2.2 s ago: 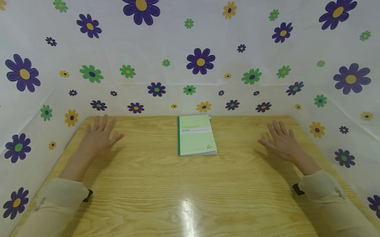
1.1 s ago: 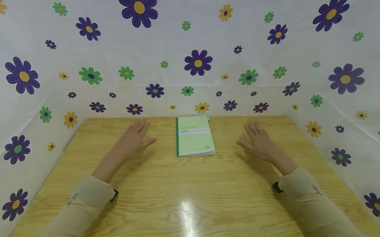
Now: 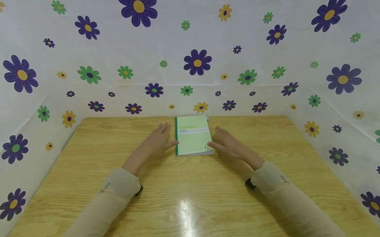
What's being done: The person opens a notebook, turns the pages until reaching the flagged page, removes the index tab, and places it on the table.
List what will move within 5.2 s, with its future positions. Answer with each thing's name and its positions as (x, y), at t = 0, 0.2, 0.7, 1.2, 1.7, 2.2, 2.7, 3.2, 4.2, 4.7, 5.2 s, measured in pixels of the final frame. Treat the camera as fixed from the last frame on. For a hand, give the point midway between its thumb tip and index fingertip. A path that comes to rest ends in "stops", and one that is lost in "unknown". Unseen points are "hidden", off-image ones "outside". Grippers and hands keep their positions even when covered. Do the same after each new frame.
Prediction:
green notebook: (194, 135) (194, 135) (193, 135) (193, 136) (193, 137) (194, 141) (194, 145) stops
left hand: (176, 132) (179, 133) (182, 134) (183, 137) (183, 138) (183, 144) unknown
right hand: (213, 134) (210, 134) (206, 136) (205, 139) (205, 141) (206, 146) (207, 150) unknown

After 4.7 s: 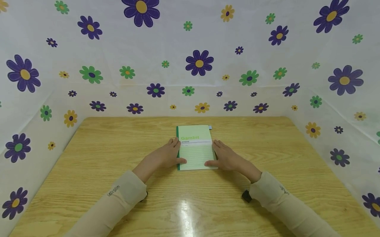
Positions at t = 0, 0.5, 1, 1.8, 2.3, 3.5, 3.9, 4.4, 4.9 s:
green notebook: (196, 147) (196, 147) (196, 146) (196, 145) (195, 146) (193, 146) (189, 146) (183, 146) (179, 146)
right hand: (209, 151) (209, 152) (208, 150) (207, 137) (198, 131) (187, 130) (197, 134) (204, 142) (204, 149)

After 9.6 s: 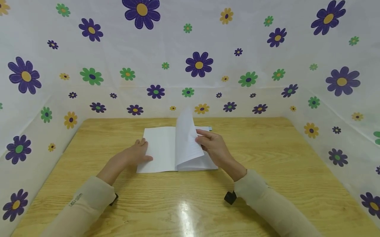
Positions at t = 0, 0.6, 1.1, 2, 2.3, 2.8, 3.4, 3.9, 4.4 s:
left hand: (152, 149) (152, 148) (151, 140) (151, 128) (156, 143) (156, 149) stops
right hand: (197, 134) (188, 135) (182, 135) (173, 148) (172, 152) (173, 154) (196, 148) (204, 148) unknown

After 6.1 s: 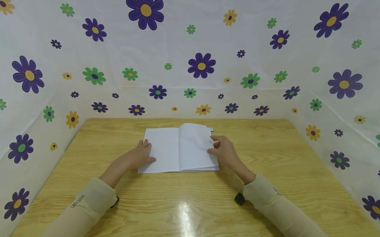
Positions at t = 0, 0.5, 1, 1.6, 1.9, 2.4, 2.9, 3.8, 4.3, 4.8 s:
right hand: (210, 143) (211, 140) (210, 139) (205, 135) (199, 135) (191, 136) (186, 136) (180, 139) (175, 146) (173, 151)

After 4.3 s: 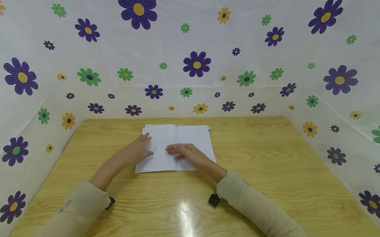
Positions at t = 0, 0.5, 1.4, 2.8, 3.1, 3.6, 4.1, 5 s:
left hand: (154, 144) (157, 151) (155, 152) unknown
right hand: (172, 146) (170, 151) (200, 147) (204, 150) (204, 151) (205, 151) (205, 151) (206, 138)

